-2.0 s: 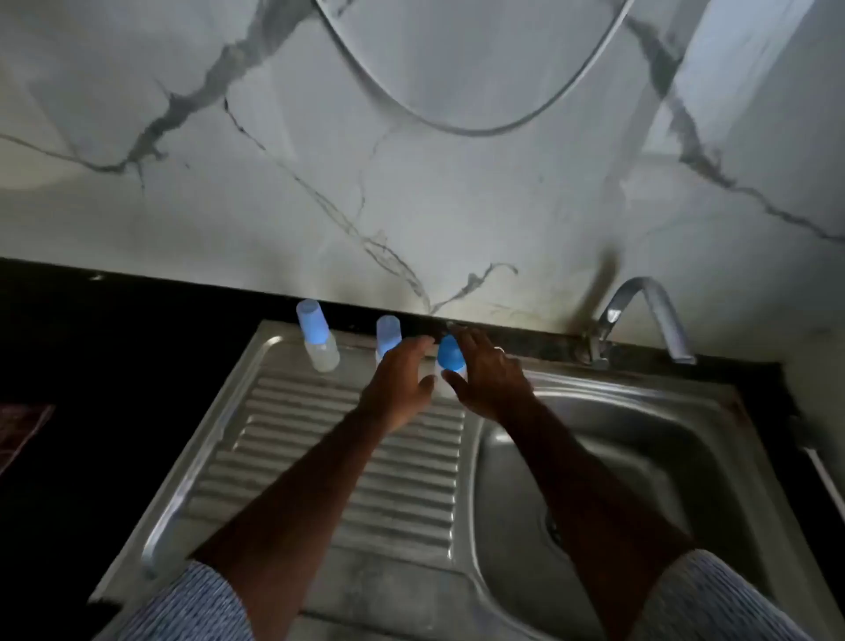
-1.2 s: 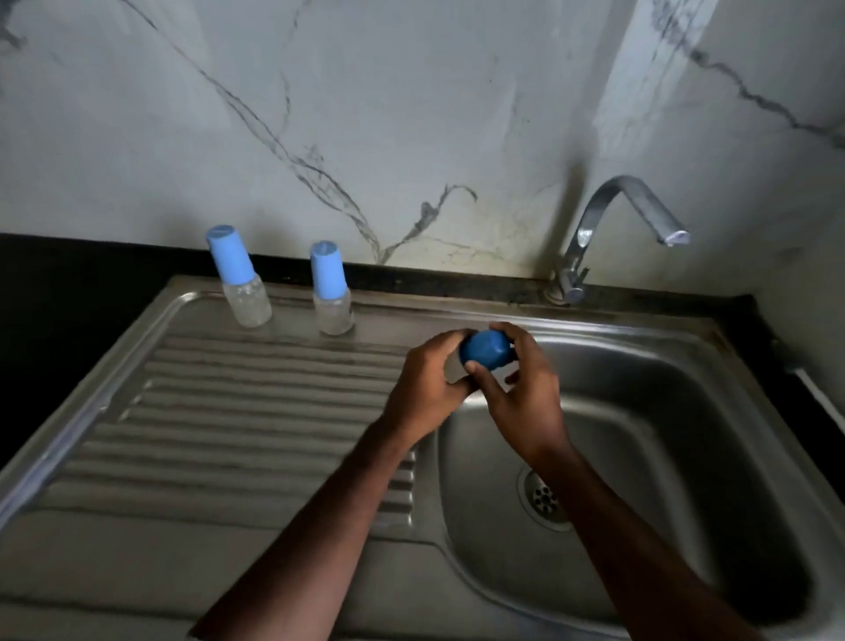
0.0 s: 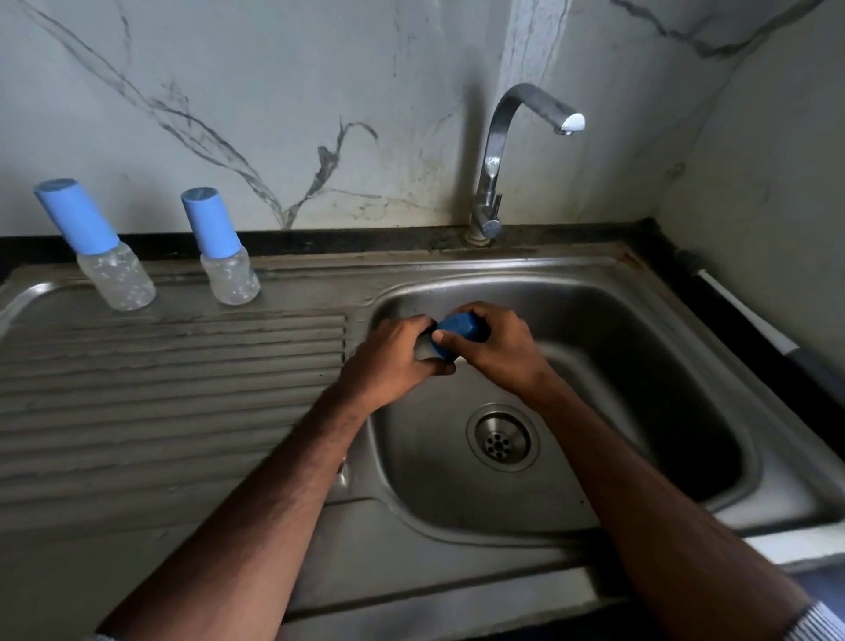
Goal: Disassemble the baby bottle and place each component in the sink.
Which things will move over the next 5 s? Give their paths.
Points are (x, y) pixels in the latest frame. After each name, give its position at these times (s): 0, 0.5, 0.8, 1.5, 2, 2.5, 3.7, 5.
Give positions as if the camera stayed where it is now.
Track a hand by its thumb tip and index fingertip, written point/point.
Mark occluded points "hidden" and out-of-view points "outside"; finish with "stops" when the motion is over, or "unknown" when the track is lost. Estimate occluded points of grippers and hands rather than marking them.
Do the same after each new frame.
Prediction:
clear baby bottle body: (424, 348) (423, 343) (430, 341) (456, 334) (460, 329) (476, 351) (473, 339) (471, 353)
dark blue bottle cap: (458, 332) (463, 336) (472, 338) (533, 308) (527, 319) (572, 361) (576, 386) (576, 386)
turquoise screw ring: hidden hidden hidden (464, 302) (471, 315) (487, 318) (491, 342) (502, 333)
clear bottle nipple: hidden hidden hidden (474, 284) (483, 300) (498, 301) hidden (523, 325)
left hand: (461, 368)/(444, 338) (453, 368)/(447, 330) (460, 360)/(457, 311) (478, 331)/(458, 301) (489, 335)/(470, 305) (499, 344)/(478, 318) (491, 359)/(480, 326) (484, 366)/(481, 340)
right hand: (438, 333)/(451, 324) (446, 343)/(454, 321) (464, 352)/(466, 316) (516, 325)/(530, 291) (510, 334)/(520, 298) (574, 379)/(571, 348) (482, 317)/(494, 330) (514, 353)/(500, 311)

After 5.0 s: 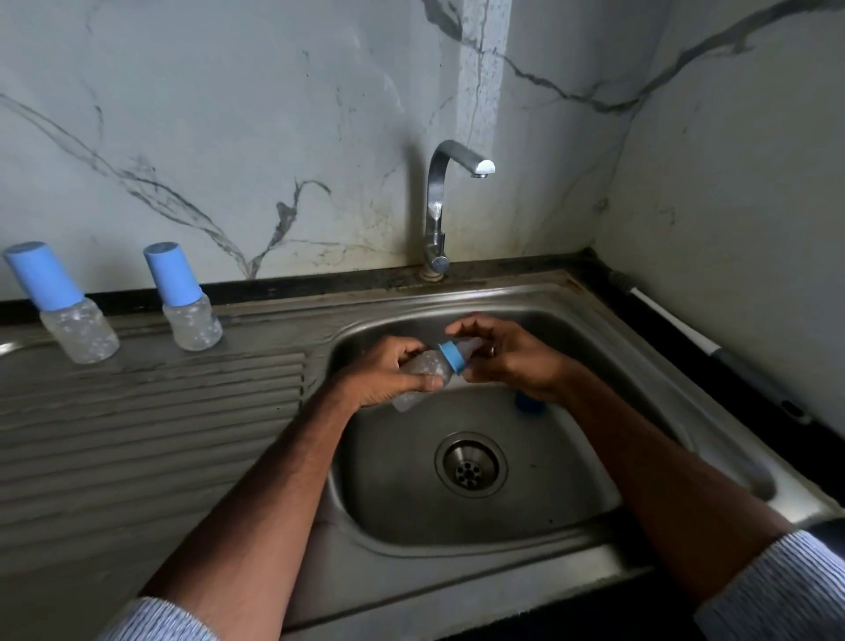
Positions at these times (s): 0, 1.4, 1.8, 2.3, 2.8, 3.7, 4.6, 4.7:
clear baby bottle body: (421, 375) (391, 404) (383, 414) (374, 415) stops
turquoise screw ring: (452, 355) (448, 373) (447, 375) (445, 366) (432, 347) (428, 351) (432, 351) (437, 349)
clear bottle nipple: (470, 346) (469, 368) (466, 370) (466, 360) (451, 347) (441, 353) (419, 349) (422, 348)
left hand: (438, 389)/(435, 365) (388, 420)/(388, 359) (378, 400)/(383, 378) (424, 392)/(419, 344) (429, 362)/(425, 337) (427, 357)/(428, 342) (436, 360)/(431, 346) (437, 364)/(432, 347)
right hand: (463, 373)/(448, 335) (454, 390)/(450, 361) (453, 391)/(448, 364) (453, 379)/(448, 352) (446, 358)/(436, 340) (449, 369)/(440, 351) (441, 352)/(435, 342) (444, 351)/(443, 336)

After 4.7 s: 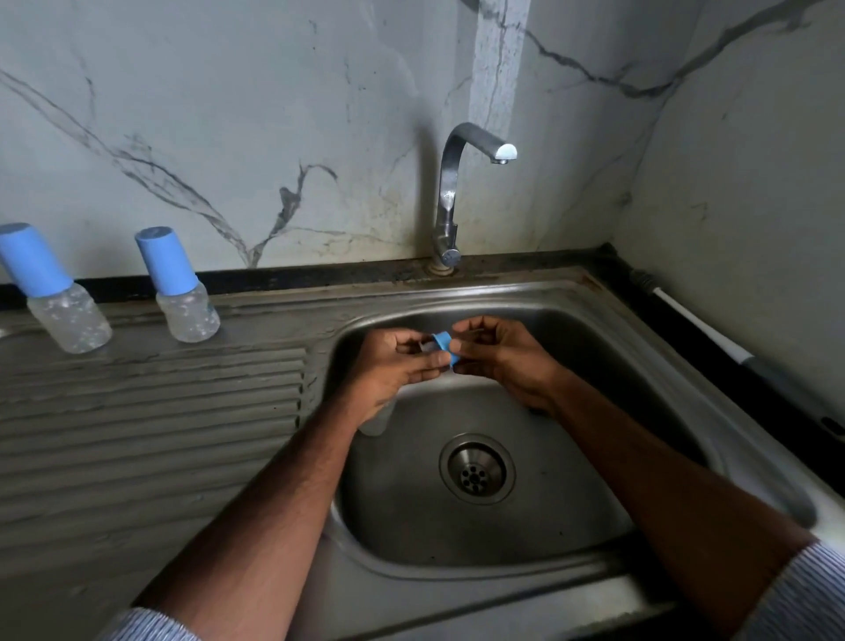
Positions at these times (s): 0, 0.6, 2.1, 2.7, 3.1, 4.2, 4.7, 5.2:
turquoise screw ring: (445, 348) (492, 396) (501, 407) stops
clear bottle nipple: (429, 346) (431, 361) (449, 409) stops
small clear patterned bottle body: (189, 315) (189, 315) (189, 315) (189, 315) (189, 315) (429, 367) (433, 391) (427, 370)
light blue bottle cap: (166, 260) (166, 260) (166, 260) (166, 260) (166, 260) (479, 349) (543, 349) (564, 425)
left hand: (445, 364)/(440, 346) (443, 378)/(436, 360) (445, 402)/(447, 395) (359, 336)/(355, 337) (164, 339)/(164, 331) (468, 371)/(460, 353) (470, 392)/(463, 356) (465, 389)/(457, 356)
right hand: (453, 351)/(452, 334) (492, 406)/(497, 378) (496, 377)/(490, 368) (431, 346)/(427, 337) (254, 326)/(247, 281) (474, 355)/(492, 337) (526, 366)/(540, 337) (574, 435)/(554, 414)

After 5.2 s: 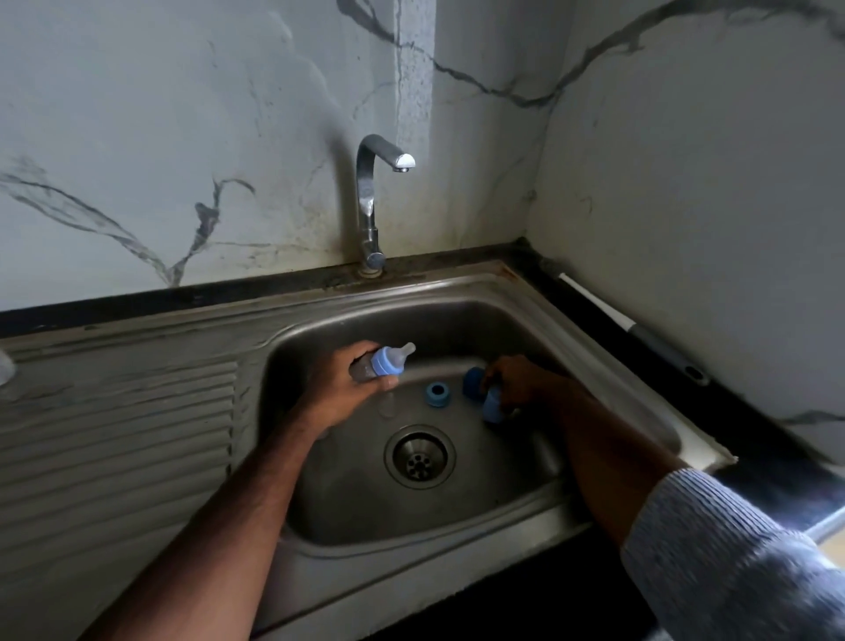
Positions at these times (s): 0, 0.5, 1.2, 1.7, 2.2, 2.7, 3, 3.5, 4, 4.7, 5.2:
small clear patterned bottle body: (362, 369) (361, 372) (378, 376) (367, 384) (365, 389) (364, 388) (356, 387) (339, 424) (326, 455) stops
light blue bottle cap: (494, 404) (503, 422) (501, 429) stops
light blue screw ring: (385, 361) (386, 368) (406, 375) (395, 371) (393, 381) (392, 373) (408, 364) (406, 377) (407, 386) (383, 360) (386, 365)
clear bottle nipple: (403, 352) (404, 359) (411, 363) (416, 365) (415, 367) (414, 368) (428, 359) (426, 369) (427, 378) (400, 361) (371, 363)
left hand: (396, 381)/(387, 351) (393, 392)/(388, 360) (400, 402)/(383, 367) (385, 407)/(372, 392) (387, 409)/(369, 387) (380, 414)/(374, 363) (365, 409)/(366, 372) (336, 441)/(339, 401) (320, 466)/(330, 420) (382, 384)/(378, 346) (385, 374)/(382, 353)
right hand: (504, 412)/(486, 396) (504, 421)/(485, 401) (399, 358)/(401, 367) (396, 383)/(390, 361) (387, 372)/(396, 379) (406, 389)/(393, 361) (419, 383)/(404, 350) (414, 389)/(401, 361) (417, 401)/(402, 372) (392, 379)/(389, 354) (397, 360)/(400, 361)

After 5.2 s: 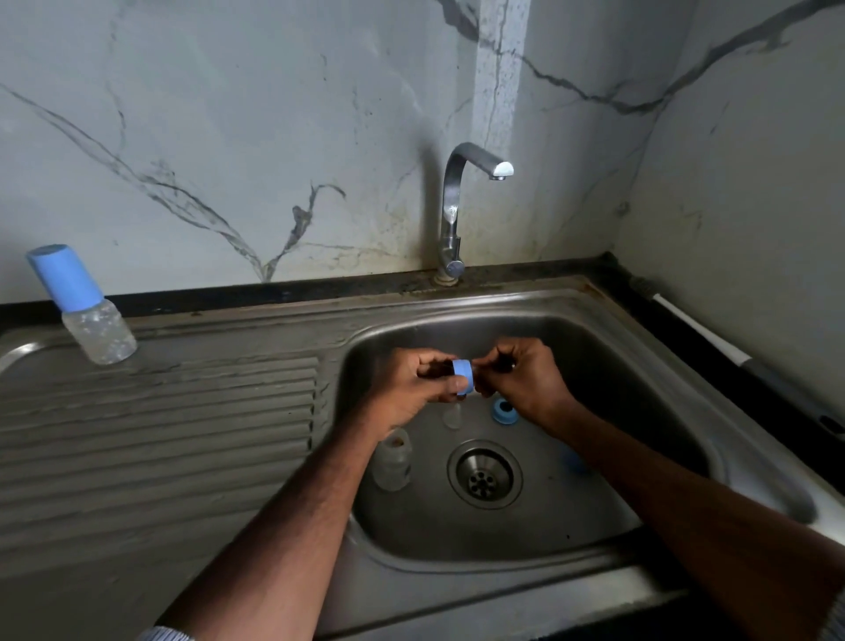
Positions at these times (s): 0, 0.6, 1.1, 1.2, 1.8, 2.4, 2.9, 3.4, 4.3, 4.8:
light blue screw ring: (462, 377) (460, 371) (466, 367) (465, 364) (503, 395) (531, 453) (541, 461) stops
clear bottle nipple: (446, 373) (445, 368) (449, 365) (448, 362) (444, 372) (447, 398) (462, 426) (456, 444) (445, 475) (445, 475)
left hand: (461, 386)/(458, 364) (460, 380)/(457, 355) (468, 386)/(460, 352) (468, 384)/(459, 353) (450, 385)/(444, 363) (454, 407)/(454, 398) (464, 432)/(469, 420) (435, 446)/(457, 449) (333, 361)/(325, 364) (66, 372)/(63, 366)
right hand: (474, 373)/(477, 374) (470, 383)/(467, 373) (476, 367)/(478, 356) (480, 358)/(475, 357) (502, 398)/(508, 368) (536, 464)/(511, 415) (528, 440)/(519, 410) (513, 435)/(504, 408) (404, 367)/(400, 365) (145, 316)/(140, 274)

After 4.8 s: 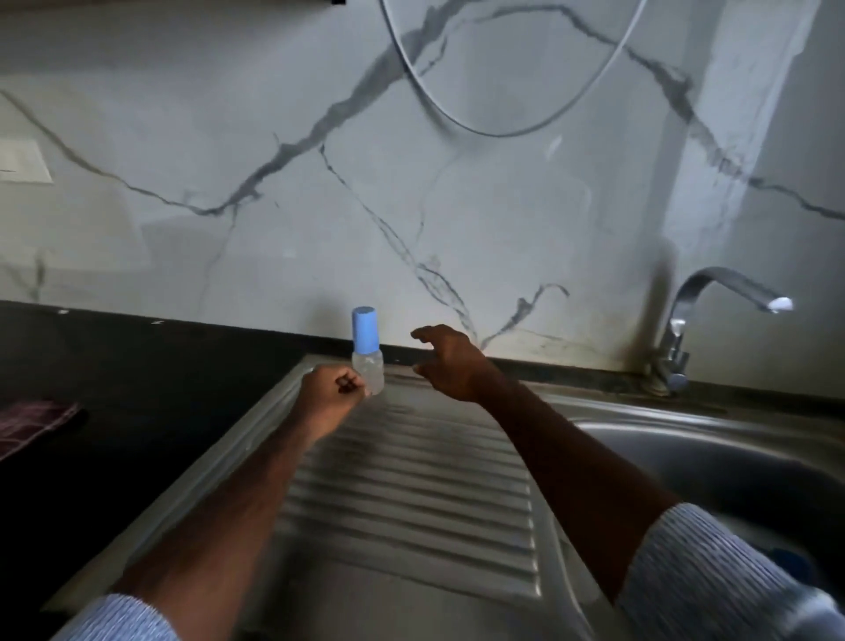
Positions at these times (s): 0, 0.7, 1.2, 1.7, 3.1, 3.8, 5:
large clear patterned bottle body: (370, 371) (391, 378) (660, 502) (662, 514) (666, 510) (663, 517) (653, 518)
light blue bottle cap: (366, 330) (427, 358) (734, 510) outside outside stops
left hand: (359, 398)/(361, 394) (413, 387)/(400, 351) (716, 536)/(703, 475) (720, 553)/(711, 512) (732, 557)/(732, 515) (704, 571)/(696, 503) (706, 570)/(675, 512)
right hand: (417, 370)/(417, 337) (421, 355)/(435, 336) (746, 511)/(740, 488) (844, 608)/(828, 564) (805, 599)/(802, 580) (719, 507)/(715, 535) (735, 551)/(718, 508)

